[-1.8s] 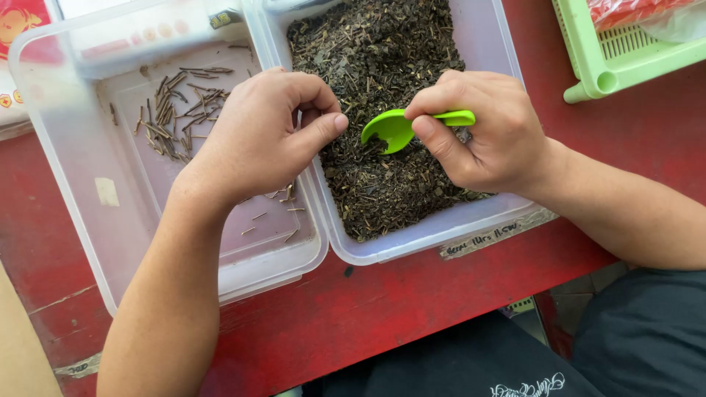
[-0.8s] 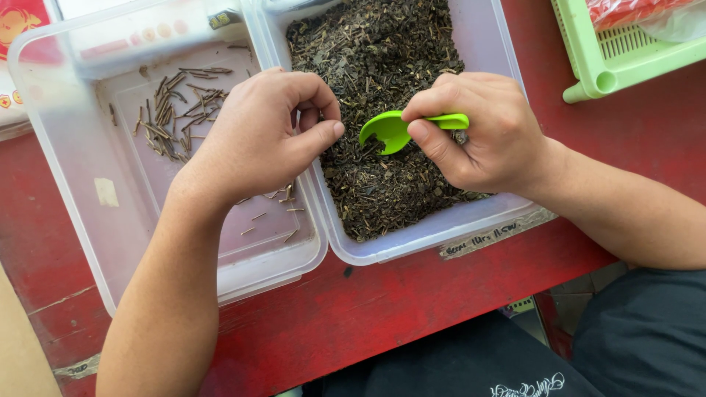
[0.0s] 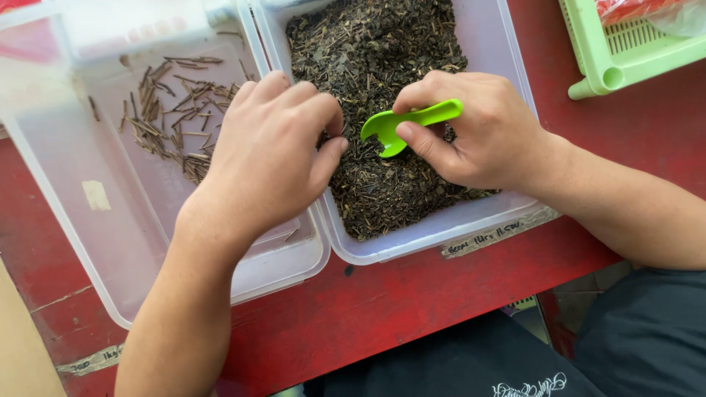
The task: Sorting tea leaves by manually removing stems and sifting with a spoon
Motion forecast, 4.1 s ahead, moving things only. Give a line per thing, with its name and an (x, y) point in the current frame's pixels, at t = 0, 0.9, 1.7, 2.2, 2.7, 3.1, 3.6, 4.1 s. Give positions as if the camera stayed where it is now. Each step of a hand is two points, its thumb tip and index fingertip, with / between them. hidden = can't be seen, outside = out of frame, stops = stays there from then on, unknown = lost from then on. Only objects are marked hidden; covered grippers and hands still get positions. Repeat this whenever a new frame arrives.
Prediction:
green plastic spoon: (406, 124) (430, 99) (441, 90) (458, 57) (444, 48) (463, 54) (453, 49) (461, 61)
left hand: (342, 142)/(328, 138) (245, 56)/(236, 53) (379, 129)/(361, 134) (359, 121)/(350, 131) (357, 111)/(341, 128) (353, 92)/(323, 121) (355, 97)/(337, 123) (359, 96)/(335, 124)
right hand: (398, 126)/(400, 111) (434, 86)/(428, 79) (449, 77)/(437, 70) (461, 47)/(470, 46) (447, 41)/(447, 34) (471, 44)/(479, 49) (462, 29)/(460, 30) (462, 45)/(460, 45)

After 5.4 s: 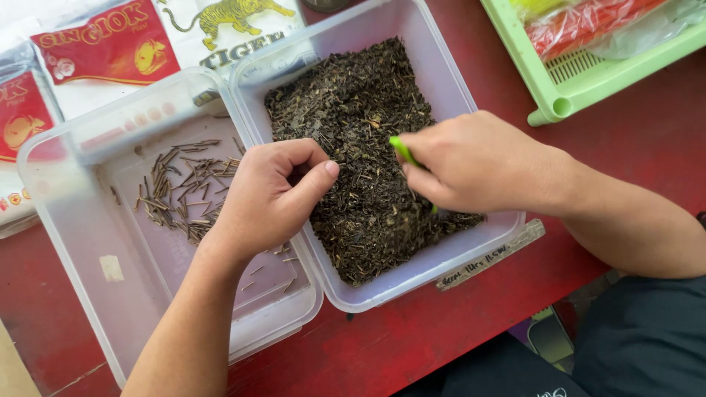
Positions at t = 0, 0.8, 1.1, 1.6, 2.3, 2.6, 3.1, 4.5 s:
green plastic spoon: (404, 152) (394, 110) (416, 85) (406, 101) (404, 90) (392, 71) (393, 93) (404, 78)
left hand: (333, 167)/(314, 193) (335, 175)/(324, 190) (335, 180)/(323, 193) (338, 172)/(322, 190) (258, 209)/(229, 240) (296, 186)/(260, 207) (310, 141)/(286, 162) (302, 157)/(286, 167)
right hand: (405, 168)/(424, 167) (392, 94)/(395, 97) (418, 66)/(427, 73) (405, 106)/(407, 112) (404, 68)/(396, 72) (395, 64)/(379, 51) (389, 89)/(378, 82) (404, 70)/(402, 71)

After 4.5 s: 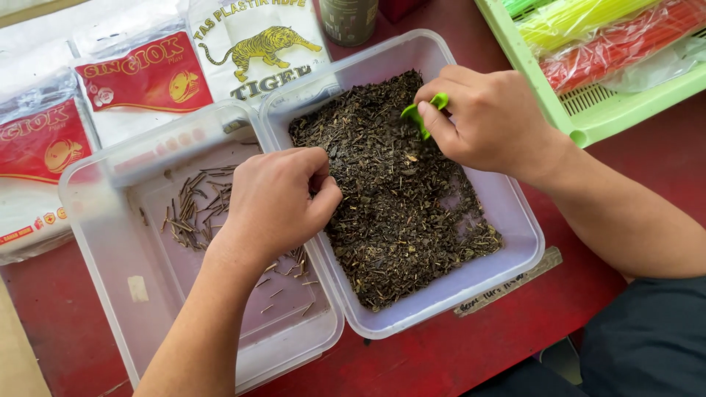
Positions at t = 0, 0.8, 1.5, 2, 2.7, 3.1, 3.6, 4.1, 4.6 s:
green plastic spoon: (424, 111) (417, 136) (422, 99) (422, 138) (428, 156) (414, 147) (423, 142) (434, 164) (436, 163)
left hand: (325, 185)/(310, 195) (336, 181)/(319, 189) (334, 179)/(317, 189) (338, 175)/(316, 189) (337, 173)/(325, 183) (348, 174)/(325, 191) (356, 171)/(342, 189) (351, 175)/(337, 190) (353, 178)/(337, 191)
right hand: (424, 105)/(422, 105) (415, 129)/(403, 132) (425, 94)/(415, 82) (415, 141)/(434, 141) (430, 147)/(427, 144) (415, 132)/(412, 132) (429, 109)/(416, 116) (425, 152)/(439, 163) (426, 138)/(433, 152)

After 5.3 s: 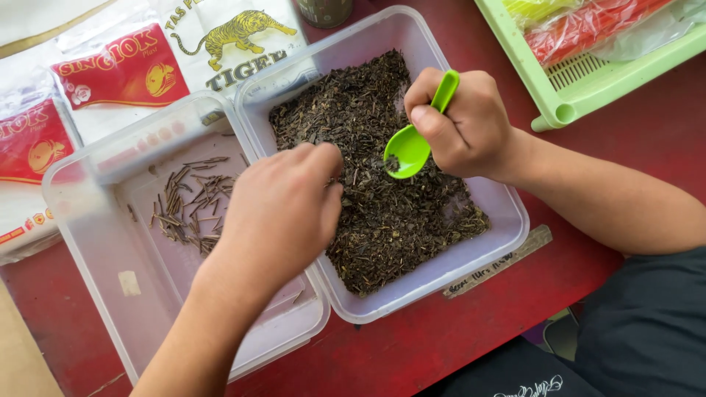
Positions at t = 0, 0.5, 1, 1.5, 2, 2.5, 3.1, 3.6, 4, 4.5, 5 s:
green plastic spoon: (418, 133) (421, 148) (407, 169) (408, 165) (406, 168) (411, 153) (400, 135) (400, 121) (398, 120) (401, 117) (384, 119)
left hand: (332, 187)/(322, 186) (362, 209)/(344, 221) (361, 211)/(344, 225) (362, 189)/(344, 203) (354, 187)/(345, 199) (347, 189)/(346, 194) (349, 187)/(348, 193) (250, 196)/(241, 212) (268, 200)/(232, 234) (317, 227)/(292, 240) (327, 178)/(310, 182)
right hand: (417, 106)/(416, 119) (423, 134)/(422, 130) (400, 149)/(398, 164) (408, 143)/(398, 154) (403, 149)/(395, 159) (430, 158)/(404, 147) (404, 129)/(393, 122) (409, 116)/(393, 109) (405, 118)/(388, 108) (405, 104)/(392, 104) (392, 121)/(370, 96)

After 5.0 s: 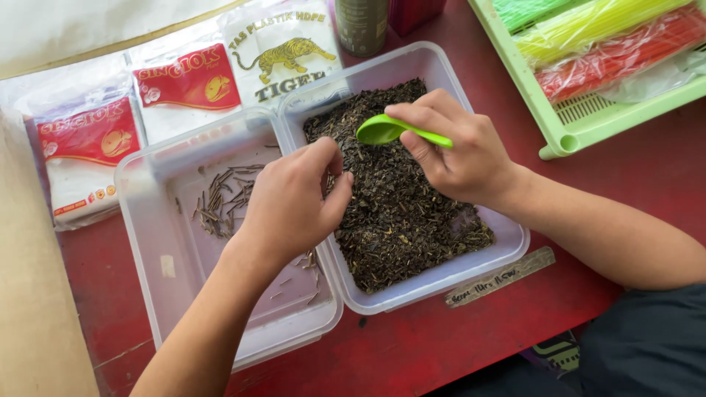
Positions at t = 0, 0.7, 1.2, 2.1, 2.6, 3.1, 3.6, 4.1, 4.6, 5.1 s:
green plastic spoon: (399, 130) (405, 134) (407, 108) (409, 125) (427, 141) (408, 109) (423, 158) (409, 138) (407, 148) (418, 131)
left hand: (346, 177)/(331, 179) (331, 183)/(330, 176) (335, 176)/(335, 174) (345, 158)/(337, 169) (345, 159)/(338, 168) (345, 159)/(338, 168) (345, 157)/(338, 166) (348, 160)/(338, 167) (351, 165)/(339, 171) (351, 166)/(339, 171)
right hand: (406, 133)/(389, 110) (406, 129)/(393, 121) (404, 112)/(397, 96) (401, 122)/(404, 118) (428, 135)/(421, 130) (409, 106)/(408, 100) (420, 158)/(407, 153) (411, 135)/(404, 125) (403, 150)/(399, 143) (420, 121)/(415, 119)

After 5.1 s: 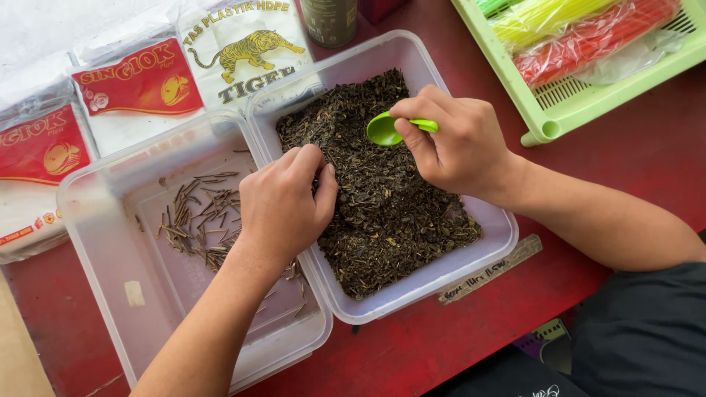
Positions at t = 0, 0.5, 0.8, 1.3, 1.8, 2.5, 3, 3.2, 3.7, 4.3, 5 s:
green plastic spoon: (398, 128) (395, 145) (399, 147) (395, 163) (387, 175) (389, 163) (390, 157) (390, 156) (390, 155) (416, 137) (422, 137)
left hand: (329, 169)/(316, 174) (328, 168)/(315, 175) (328, 168)/(315, 173) (330, 162)/(320, 170) (355, 193)/(319, 183) (335, 176)/(327, 188) (331, 197)/(341, 189) (332, 198)/(338, 194) (325, 181)/(326, 175) (321, 164)/(321, 180) (229, 194)/(217, 215)
right hand: (399, 117)/(394, 115) (397, 135)/(387, 134) (397, 129)/(389, 135) (397, 138)/(381, 143) (386, 155)/(375, 159) (393, 143)/(382, 142) (392, 138)/(384, 138) (393, 135)/(385, 138) (393, 138)/(384, 141) (412, 130)/(402, 127) (430, 129)/(426, 124)

